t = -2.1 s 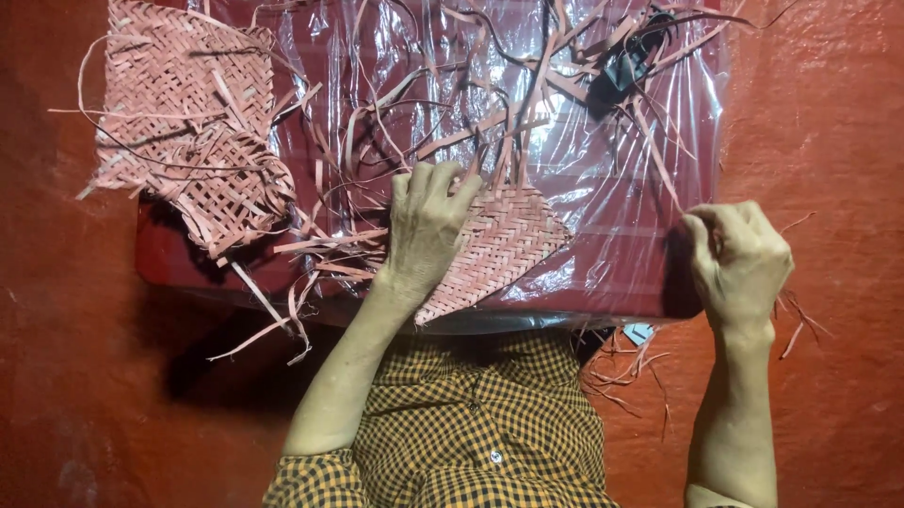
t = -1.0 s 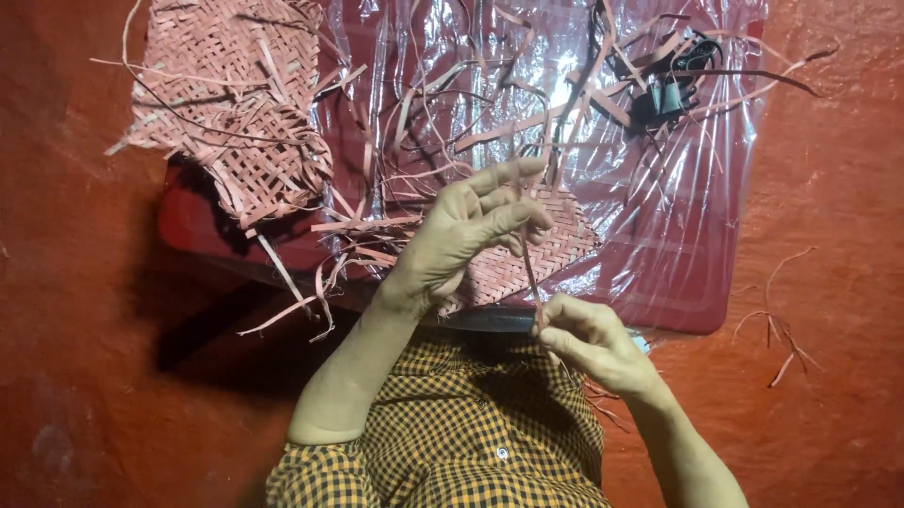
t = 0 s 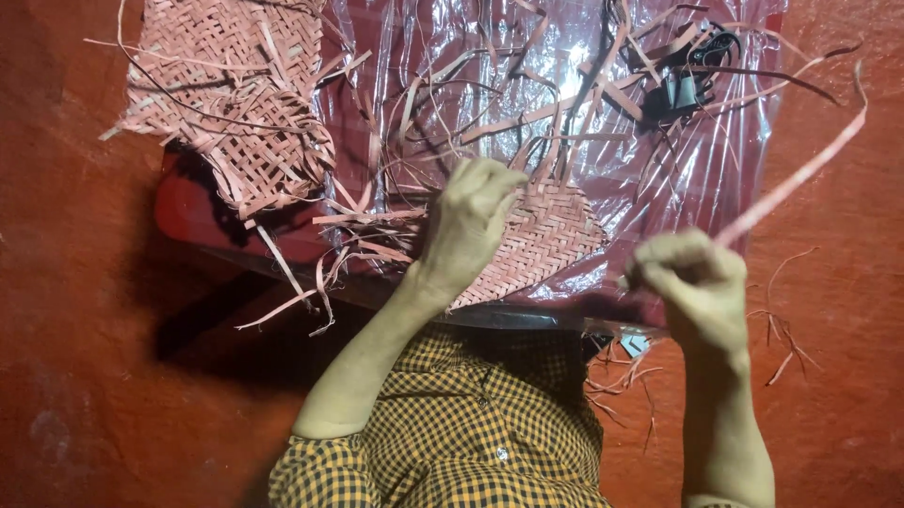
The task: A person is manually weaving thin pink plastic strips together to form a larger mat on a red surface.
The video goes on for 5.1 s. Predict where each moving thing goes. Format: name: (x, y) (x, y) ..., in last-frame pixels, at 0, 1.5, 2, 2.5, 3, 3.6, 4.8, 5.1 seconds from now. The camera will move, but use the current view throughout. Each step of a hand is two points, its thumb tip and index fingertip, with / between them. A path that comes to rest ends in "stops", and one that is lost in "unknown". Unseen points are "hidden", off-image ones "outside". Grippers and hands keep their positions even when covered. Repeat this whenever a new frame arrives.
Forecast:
thin pink plastic strip: (791, 183) (565, 107) (569, 105) (566, 103) (573, 107) (575, 104) (575, 100) hidden
right hand: (647, 270)/(646, 262) (520, 166)/(531, 157) (522, 147)/(530, 151) (522, 145)/(534, 149) (519, 153)/(531, 153) (521, 141)/(529, 143) (525, 158)/(537, 163) (534, 156)/(534, 144)

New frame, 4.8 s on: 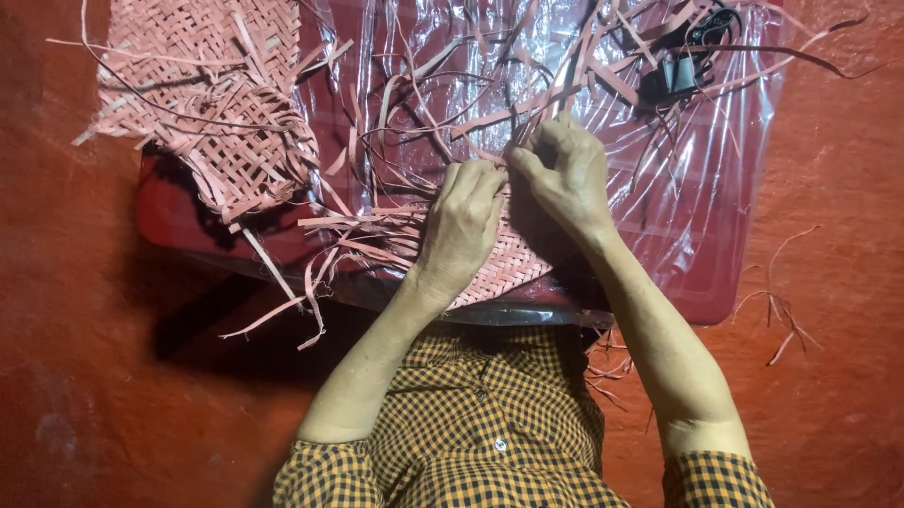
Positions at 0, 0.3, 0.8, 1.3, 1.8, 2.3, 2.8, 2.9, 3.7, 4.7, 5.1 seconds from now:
left hand: (498, 197)/(507, 180) (496, 196)/(512, 166) (503, 199)/(518, 164) (504, 200)/(510, 195) (513, 173)/(518, 167) (519, 164)/(530, 159) (520, 152)/(529, 151) (522, 149)/(530, 141) (536, 172)/(529, 143) (496, 169)/(507, 165) (438, 207)/(476, 198)
right hand: (519, 151)/(532, 155) (529, 150)/(529, 137) (521, 170)/(523, 173) (527, 167)/(490, 152) (567, 144)/(540, 188) (535, 198)/(549, 142) (570, 213)/(549, 199) (569, 214)/(548, 200) (560, 208)/(561, 177) (530, 215)/(549, 196) (533, 214)/(551, 199)

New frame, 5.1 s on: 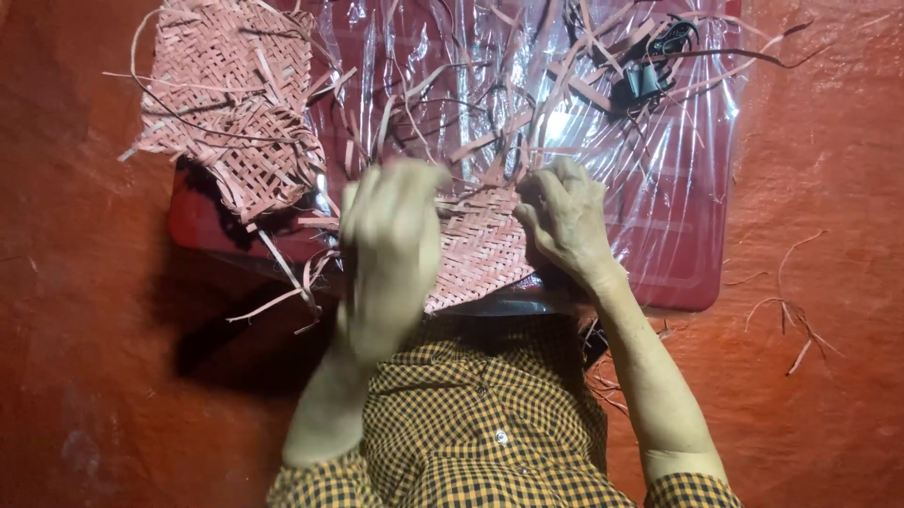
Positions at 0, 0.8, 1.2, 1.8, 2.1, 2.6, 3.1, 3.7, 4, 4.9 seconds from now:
left hand: (417, 191)/(447, 180) (409, 234)/(425, 211) (446, 219)/(472, 186) (485, 204)/(501, 184) (476, 203)/(506, 178) (466, 205)/(490, 189) (466, 194)/(474, 182) (496, 175)/(497, 166) (483, 190)/(497, 177) (466, 191)/(495, 172)
right hand: (514, 207)/(529, 193) (515, 201)/(527, 183) (513, 207)/(526, 190) (515, 207)/(527, 191) (515, 210)/(526, 191) (520, 194)/(500, 177) (491, 200)/(491, 182) (502, 169)/(505, 168) (509, 162)/(510, 168) (504, 171)/(495, 172)

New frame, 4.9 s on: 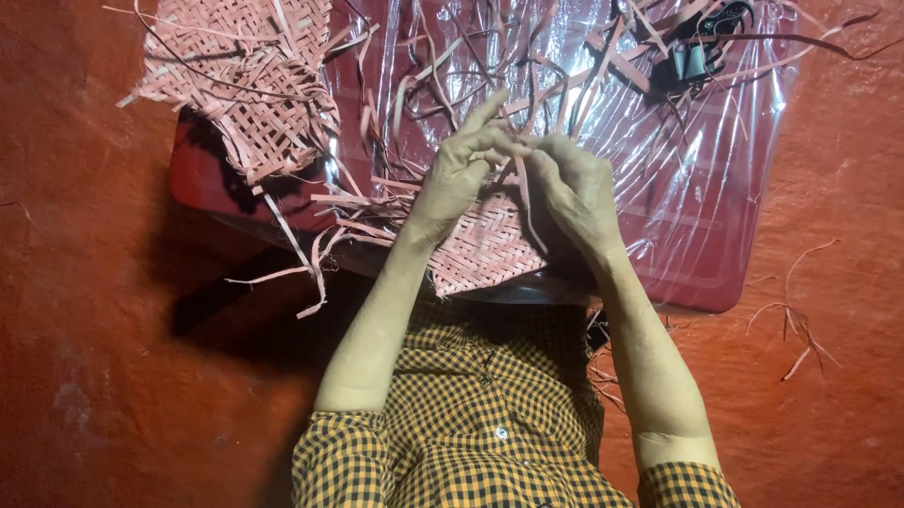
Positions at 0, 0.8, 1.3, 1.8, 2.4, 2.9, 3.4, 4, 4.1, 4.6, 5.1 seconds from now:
partly woven pink mat: (486, 236) (483, 238) (497, 240) (511, 233) (507, 225) (510, 228) (501, 223) (504, 230) (508, 222) (502, 224) (498, 226)
left hand: (490, 170)/(525, 151) (439, 132)/(420, 97) (502, 186)/(544, 155) (506, 189)/(522, 178) (488, 141)/(499, 120) (528, 129)/(542, 117) (554, 117)/(571, 99) (551, 114)/(547, 117) (549, 142)/(552, 135) (517, 157)/(525, 148) (500, 180)/(511, 176)
right hand: (535, 152)/(524, 152) (516, 178)/(523, 173) (522, 175)/(528, 176) (602, 175)/(602, 164) (561, 208)/(575, 177) (563, 209)/(580, 176) (561, 205)/(578, 171) (561, 206)/(579, 172) (561, 205)/(580, 167) (560, 142)/(563, 133) (541, 138)/(545, 127)

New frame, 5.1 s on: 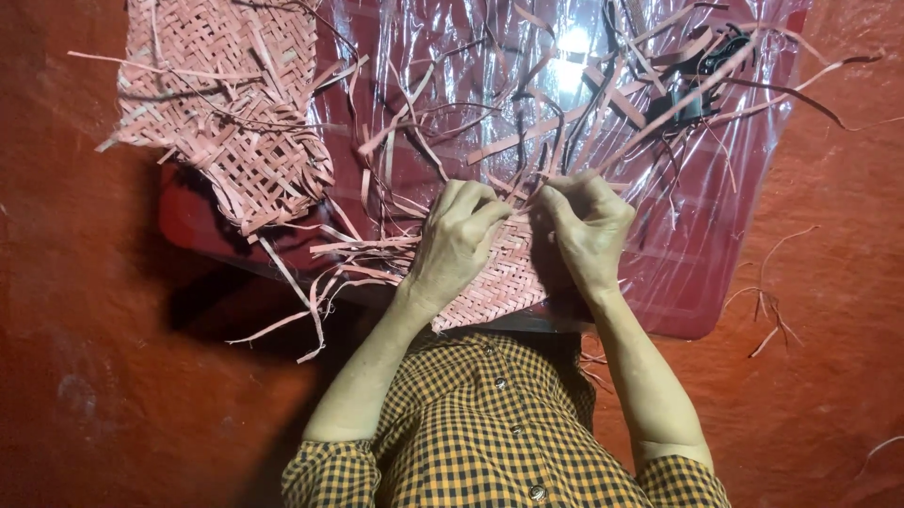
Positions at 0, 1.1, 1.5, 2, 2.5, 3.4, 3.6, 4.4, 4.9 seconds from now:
left hand: (496, 217)/(508, 216) (498, 221)/(506, 218) (497, 219)/(500, 219) (498, 219)/(506, 210) (497, 219)/(507, 212) (498, 221)/(507, 222) (496, 221)/(506, 221) (498, 223)/(509, 222) (478, 237)/(500, 245)
right hand: (539, 188)/(543, 179) (512, 194)/(520, 197) (506, 184)/(510, 188) (512, 189)/(514, 191) (541, 184)/(531, 189) (516, 202)/(524, 188) (516, 206)/(523, 193) (521, 199)/(531, 199) (520, 204)/(530, 206)

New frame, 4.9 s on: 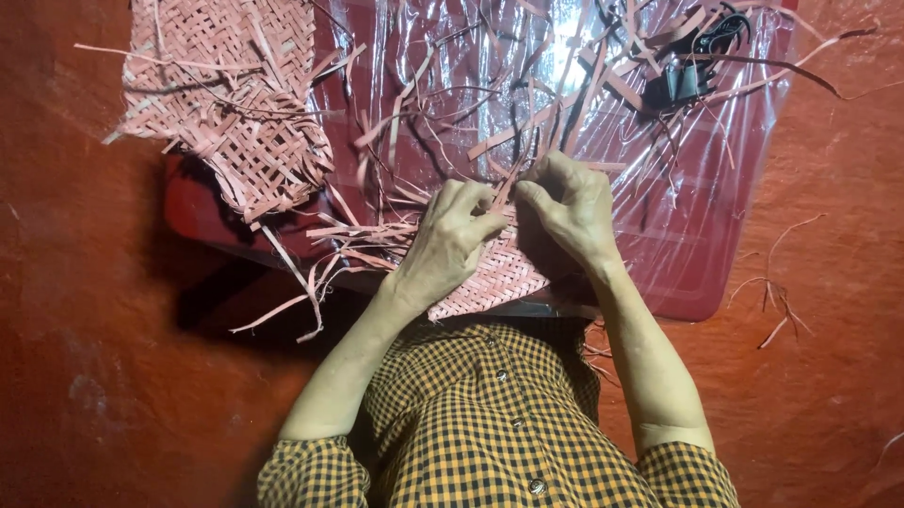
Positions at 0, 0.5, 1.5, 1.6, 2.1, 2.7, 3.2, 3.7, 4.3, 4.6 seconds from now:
partly woven pink mat: (494, 261) (495, 261) (495, 262) (495, 261) (496, 261) (522, 253) (527, 255) (522, 256) (504, 261) (493, 266)
left hand: (478, 221)/(500, 228) (484, 223)/(496, 233) (487, 222)/(491, 229) (487, 223)/(491, 228) (481, 218)/(495, 222) (520, 205)/(527, 184) (523, 194)/(528, 171) (509, 206)/(514, 190) (524, 220)/(526, 225) (520, 215)/(525, 217)
right hand: (519, 186)/(529, 189) (517, 188)/(529, 190) (519, 182)/(522, 185) (521, 185)/(523, 183) (522, 182)/(524, 178) (618, 150)/(628, 146) (695, 162)/(651, 150) (636, 158)/(607, 164) (556, 167)/(538, 138) (518, 200)/(517, 178)

